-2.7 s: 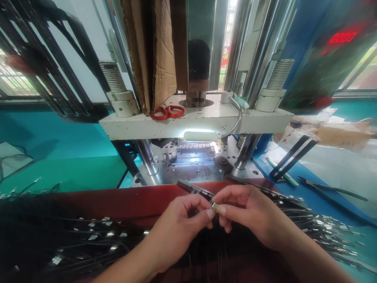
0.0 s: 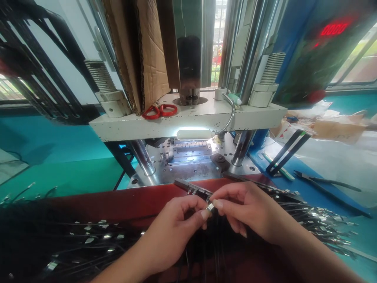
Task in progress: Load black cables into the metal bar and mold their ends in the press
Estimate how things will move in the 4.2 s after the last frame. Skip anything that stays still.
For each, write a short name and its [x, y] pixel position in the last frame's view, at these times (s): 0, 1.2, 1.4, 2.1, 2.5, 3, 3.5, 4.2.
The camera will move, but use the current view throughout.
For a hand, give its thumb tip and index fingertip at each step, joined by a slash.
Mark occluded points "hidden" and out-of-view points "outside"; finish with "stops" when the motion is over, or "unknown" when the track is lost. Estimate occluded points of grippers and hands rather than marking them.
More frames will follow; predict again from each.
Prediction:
left hand: [213, 211]/[211, 224] [212, 208]/[210, 225] [212, 207]/[210, 224] [211, 211]/[211, 227] [208, 205]/[211, 221] [208, 204]/[210, 221] [210, 203]/[210, 222] [208, 206]/[213, 215]
right hand: [214, 202]/[212, 208] [216, 194]/[222, 205] [215, 194]/[222, 207] [210, 207]/[209, 214] [208, 204]/[205, 211] [207, 203]/[201, 206] [216, 195]/[208, 196] [208, 202]/[201, 207]

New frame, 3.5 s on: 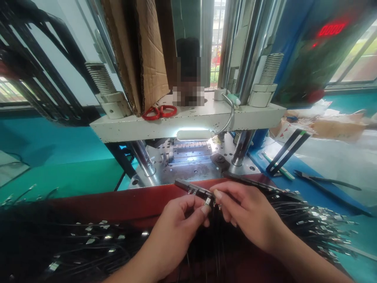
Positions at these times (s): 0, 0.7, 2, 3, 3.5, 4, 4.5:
slotted metal bar: [199, 191] [198, 191] [199, 191] [200, 191] [199, 191] [207, 194] [207, 194]
left hand: [209, 203]/[210, 222] [207, 206]/[212, 214] [208, 203]/[209, 221] [208, 202]/[209, 223] [208, 201]/[209, 220] [202, 200]/[201, 211] [203, 204]/[203, 205]
right hand: [215, 195]/[207, 196] [208, 202]/[200, 207] [211, 197]/[209, 209] [210, 201]/[205, 211] [211, 198]/[206, 209] [224, 180]/[227, 196] [235, 215]/[230, 210]

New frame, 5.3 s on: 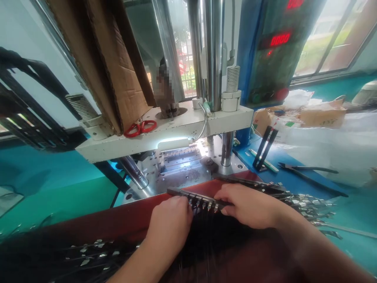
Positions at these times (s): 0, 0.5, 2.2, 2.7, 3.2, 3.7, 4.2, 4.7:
slotted metal bar: [197, 197] [197, 197] hidden hidden [183, 155] hidden hidden hidden
bunch of black cables with metal plugs: [201, 236] [202, 236] hidden hidden [188, 187] [183, 192] [186, 188] [185, 190]

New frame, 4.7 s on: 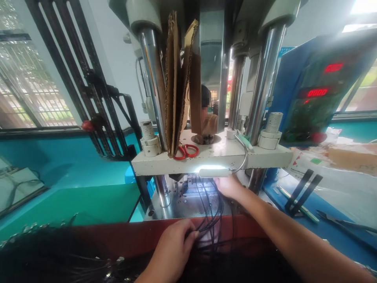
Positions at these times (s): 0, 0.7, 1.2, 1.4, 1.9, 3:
left hand: [196, 233]/[196, 240] [196, 225]/[197, 230] [195, 226]/[196, 230] [195, 226]/[196, 231] [191, 224]/[194, 225] [195, 186]/[207, 174]

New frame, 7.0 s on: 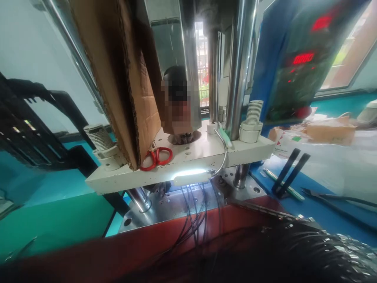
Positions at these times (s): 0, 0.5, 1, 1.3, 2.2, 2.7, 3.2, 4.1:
bunch of black cables with metal plugs: [197, 220] [197, 220] [197, 217] [193, 220] [169, 238] outside stops
handful of black cables with metal plugs: hidden hidden hidden hidden [193, 273] [185, 263] [184, 263] [188, 258]

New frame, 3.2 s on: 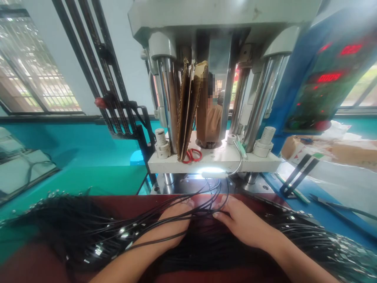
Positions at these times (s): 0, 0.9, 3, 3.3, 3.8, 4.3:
handful of black cables with metal plugs: [203, 215] [207, 212] [232, 246] [229, 242] [232, 244] [233, 242]
left hand: [196, 204]/[202, 205] [201, 253]/[203, 205] outside/[234, 268] [237, 281]/[233, 267] outside/[238, 267] [250, 281]/[240, 265]
right hand: [215, 215]/[209, 219] [218, 215]/[217, 216] [287, 218]/[280, 218] [269, 228]/[266, 237] [265, 242]/[269, 257] [255, 231]/[256, 240]

